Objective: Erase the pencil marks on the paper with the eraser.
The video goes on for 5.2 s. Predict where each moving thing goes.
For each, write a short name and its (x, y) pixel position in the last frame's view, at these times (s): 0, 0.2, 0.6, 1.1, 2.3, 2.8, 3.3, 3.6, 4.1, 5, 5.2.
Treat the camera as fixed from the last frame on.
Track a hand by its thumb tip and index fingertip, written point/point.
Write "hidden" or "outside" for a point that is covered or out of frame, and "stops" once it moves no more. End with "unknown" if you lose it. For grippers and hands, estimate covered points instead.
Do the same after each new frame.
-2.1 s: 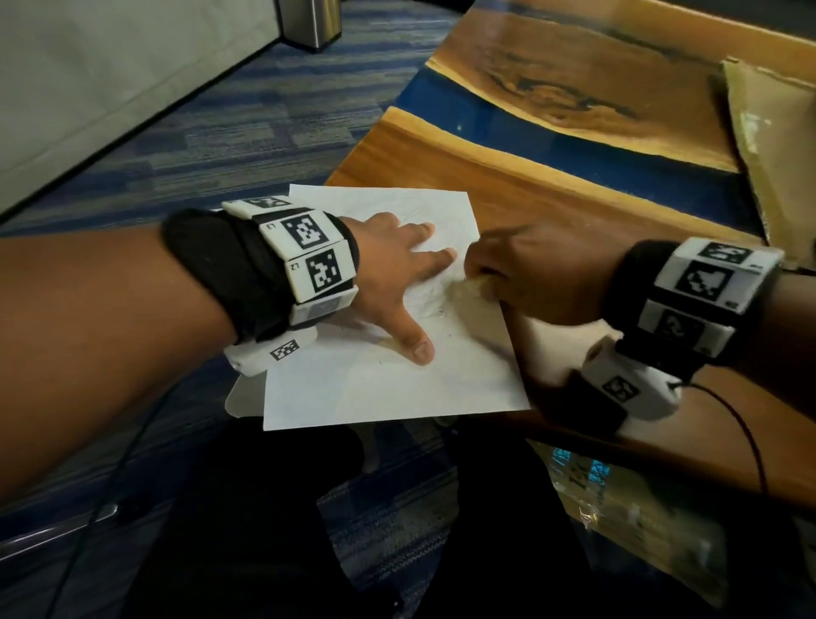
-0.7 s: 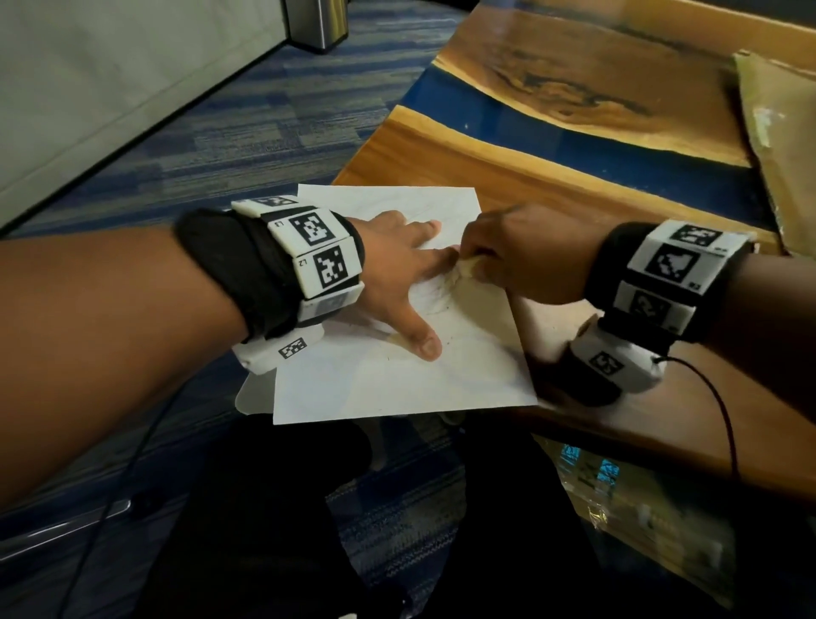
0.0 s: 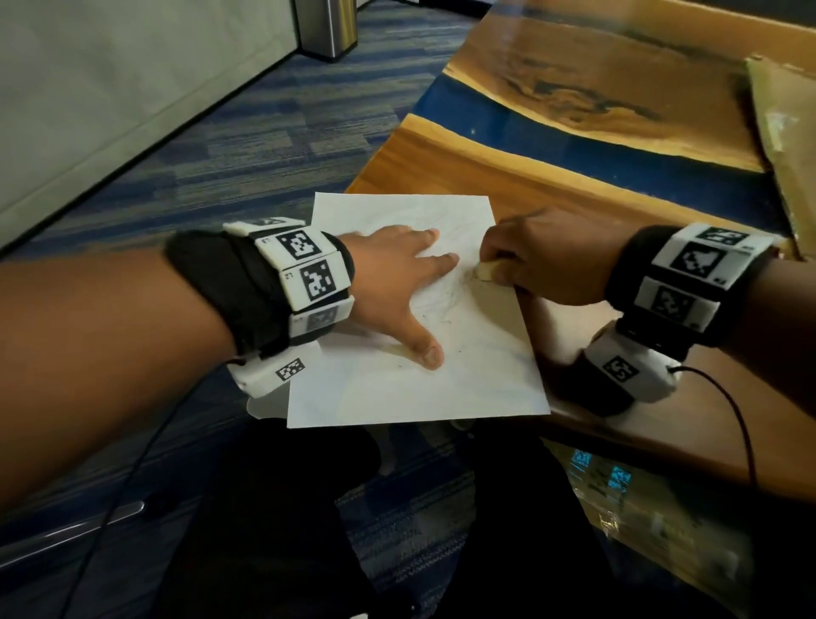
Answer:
small beige eraser: (486, 271) (478, 276) (462, 306) (482, 270) (476, 266) (441, 302) (434, 313) (477, 267) (471, 285) (460, 284) (440, 315)
white sheet of paper: (411, 306) (414, 310) (418, 304) (420, 303) (420, 303) (419, 303) (420, 302) (427, 301) (439, 303) stops
left hand: (440, 360)/(451, 250) (429, 360)/(445, 253) (429, 356)/(449, 252) (430, 355)/(451, 251) (432, 357)/(450, 253) (430, 356)/(452, 256) (433, 359)/(455, 259) (433, 352)/(448, 252) (422, 347)/(446, 255) stops
right hand: (492, 266)/(484, 267) (480, 275)/(475, 277) (466, 304)/(460, 306) (484, 270)/(478, 274) (476, 268)/(471, 269) (450, 296)/(442, 295) (443, 309)/(431, 309) (481, 265)/(475, 263) (472, 284)/(468, 288) (467, 279)/(450, 279) (453, 310)/(437, 308)

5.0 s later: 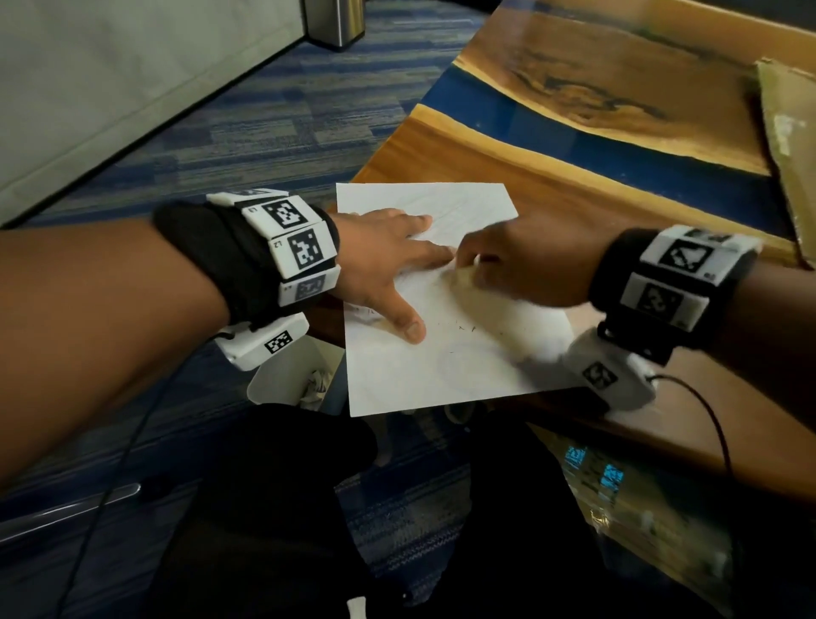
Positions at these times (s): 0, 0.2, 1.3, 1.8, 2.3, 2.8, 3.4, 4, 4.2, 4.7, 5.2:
small beige eraser: (465, 274) (445, 304) (465, 268) (450, 277) (433, 301) (477, 246) (445, 303) (459, 279) (466, 256) (461, 261) (441, 325)
left hand: (425, 335)/(453, 246) (422, 335)/(454, 246) (422, 336)/(451, 246) (423, 336)/(453, 250) (424, 336)/(451, 247) (425, 331)/(436, 245) (420, 334)/(436, 246) (419, 335)/(438, 248) (419, 335)/(442, 247) (418, 337)/(447, 247) (419, 334)/(448, 242)
right hand: (473, 269)/(456, 269) (458, 300)/(442, 297) (469, 269)/(455, 266) (456, 274)/(441, 270) (445, 296)/(436, 291) (476, 245)/(488, 241) (461, 297)/(450, 291) (468, 279)/(462, 267) (478, 258)/(462, 246) (466, 265)/(465, 256) (449, 334)/(445, 321)

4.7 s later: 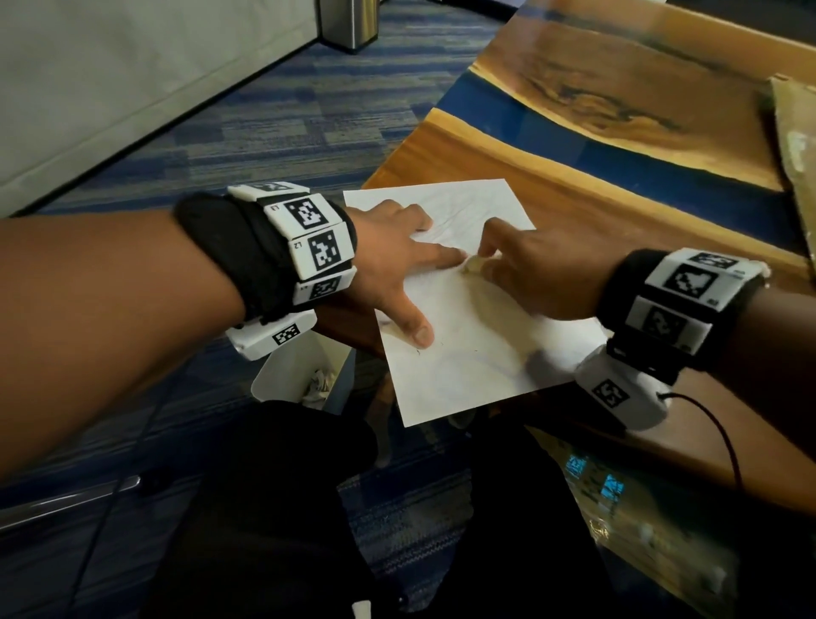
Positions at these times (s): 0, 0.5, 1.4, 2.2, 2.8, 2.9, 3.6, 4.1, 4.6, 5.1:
small beige eraser: (476, 265) (455, 328) (462, 301) (471, 283) (441, 320) (469, 278) (491, 271) (443, 296) (444, 280) (469, 260)
white sheet of paper: (465, 291) (468, 290) (475, 286) (478, 290) (483, 293) stops
left hand: (432, 339)/(462, 251) (433, 337)/(462, 245) (438, 327)/(432, 235) (430, 338)/(439, 240) (432, 338)/(447, 242) (435, 336)/(450, 241) (436, 335)/(449, 240) (435, 335)/(447, 237) (434, 336)/(444, 238) (425, 325)/(414, 227)
right hand: (481, 270)/(479, 261) (463, 338)/(458, 324) (464, 305)/(466, 293) (474, 291)/(471, 280) (449, 324)/(448, 310) (468, 290)/(467, 277) (492, 282)/(490, 273) (447, 299)/(451, 281) (446, 283)/(454, 266) (473, 264)/(474, 244)

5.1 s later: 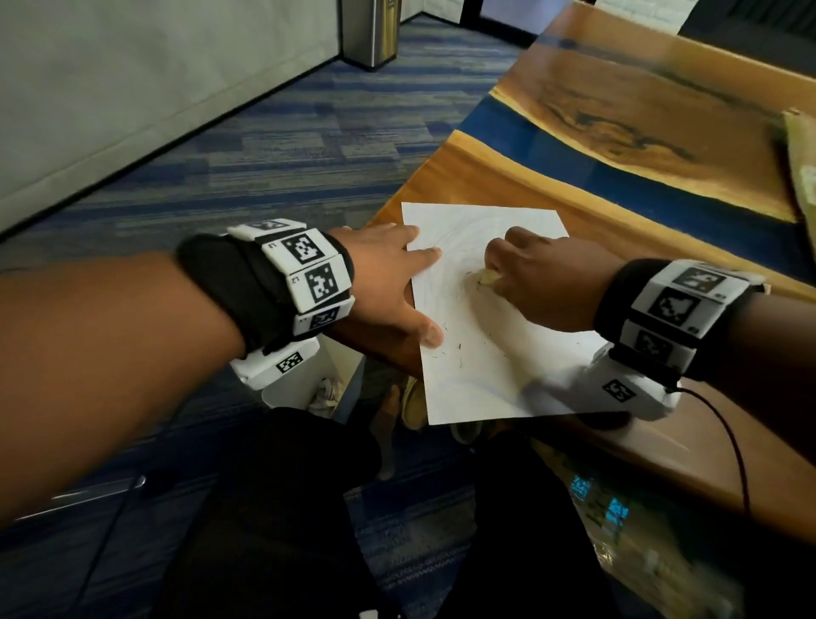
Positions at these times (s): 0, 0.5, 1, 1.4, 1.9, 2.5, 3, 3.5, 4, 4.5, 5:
small beige eraser: (488, 277) (457, 269) (439, 292) (449, 274) (441, 302) (444, 297) (447, 298) (473, 266) (449, 313) (467, 297) (482, 278)
left hand: (446, 338)/(436, 243) (439, 348)/(447, 253) (437, 350)/(450, 257) (434, 353)/(445, 255) (430, 354)/(448, 251) (425, 353)/(448, 253) (438, 343)/(449, 253) (435, 342)/(450, 249) (437, 343)/(458, 253) stops
right hand: (493, 282)/(493, 262) (453, 271)/(449, 262) (439, 290)/(426, 277) (448, 280)/(436, 265) (444, 302)/(427, 288) (445, 298)/(435, 286) (453, 298)/(444, 289) (476, 268)/(471, 262) (457, 316)/(446, 307) (471, 299)/(470, 291) (481, 279)/(482, 277)

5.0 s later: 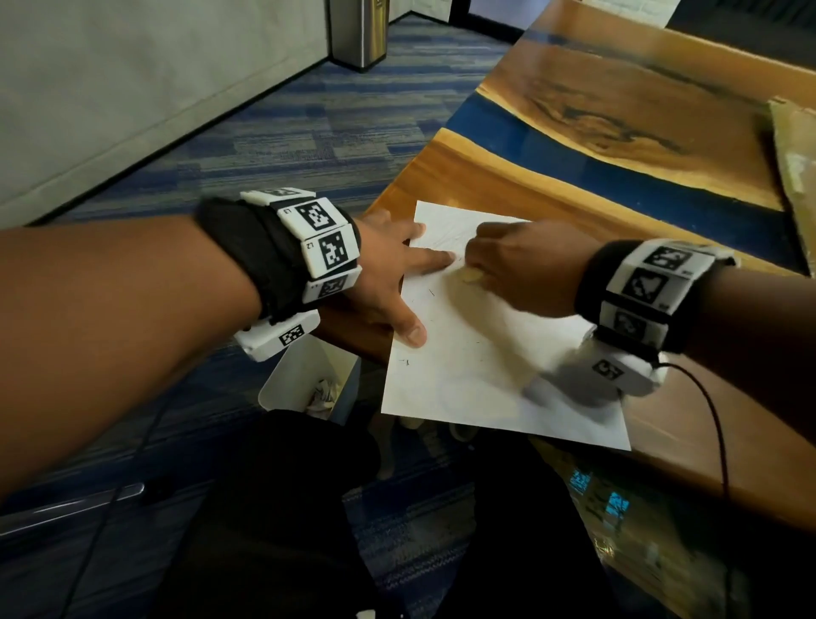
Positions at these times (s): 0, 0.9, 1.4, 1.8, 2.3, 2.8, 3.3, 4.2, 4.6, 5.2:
small beige eraser: (471, 274) (437, 292) (433, 300) (468, 256) (445, 280) (454, 251) (444, 273) (446, 289) (466, 261) (471, 256)
white sheet of paper: (502, 316) (516, 340) (515, 341) (519, 341) (522, 359) (519, 363) (517, 362) (514, 364) stops
left hand: (425, 338)/(449, 251) (435, 352)/(446, 245) (434, 354)/(449, 252) (448, 317)/(435, 246) (433, 331)/(447, 236) (427, 331)/(444, 236) (429, 329)/(445, 234) (423, 330)/(446, 236) (431, 333)/(447, 243) (423, 333)/(453, 244)
right hand: (469, 276)/(470, 274) (440, 293)/(421, 280) (440, 299)/(420, 286) (475, 256)/(466, 248) (447, 279)/(438, 267) (456, 251)/(449, 240) (444, 272)/(428, 259) (450, 291)/(433, 280) (467, 265)/(458, 253) (474, 258)/(462, 247)

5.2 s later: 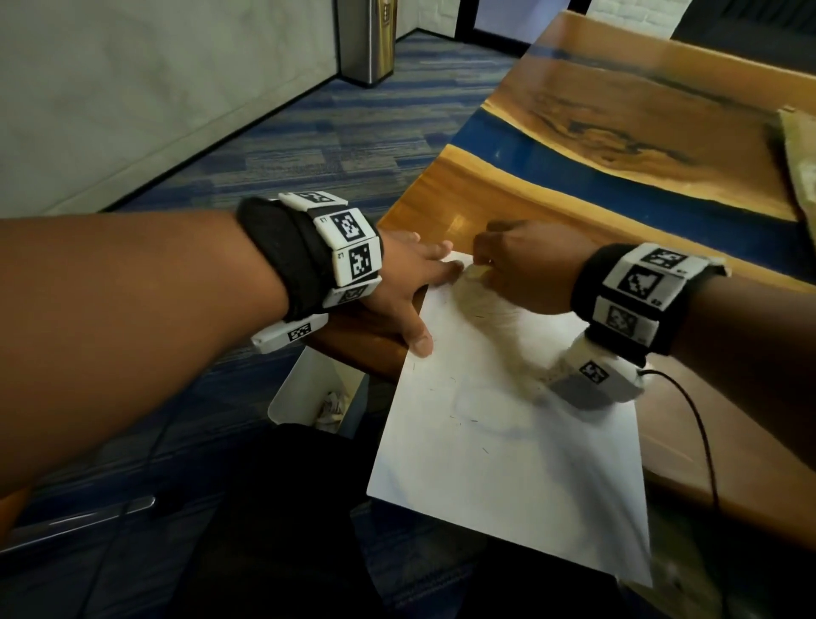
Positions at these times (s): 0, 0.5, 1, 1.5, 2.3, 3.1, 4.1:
small beige eraser: (477, 272) (450, 313) (483, 266) (464, 315) (484, 280) (464, 317) (481, 284)
right hand: (480, 274)/(468, 263) (453, 312)/(430, 296) (493, 259)/(483, 266) (468, 315)/(472, 310) (483, 284)/(483, 275) (471, 318)/(451, 305) (483, 286)/(474, 274)

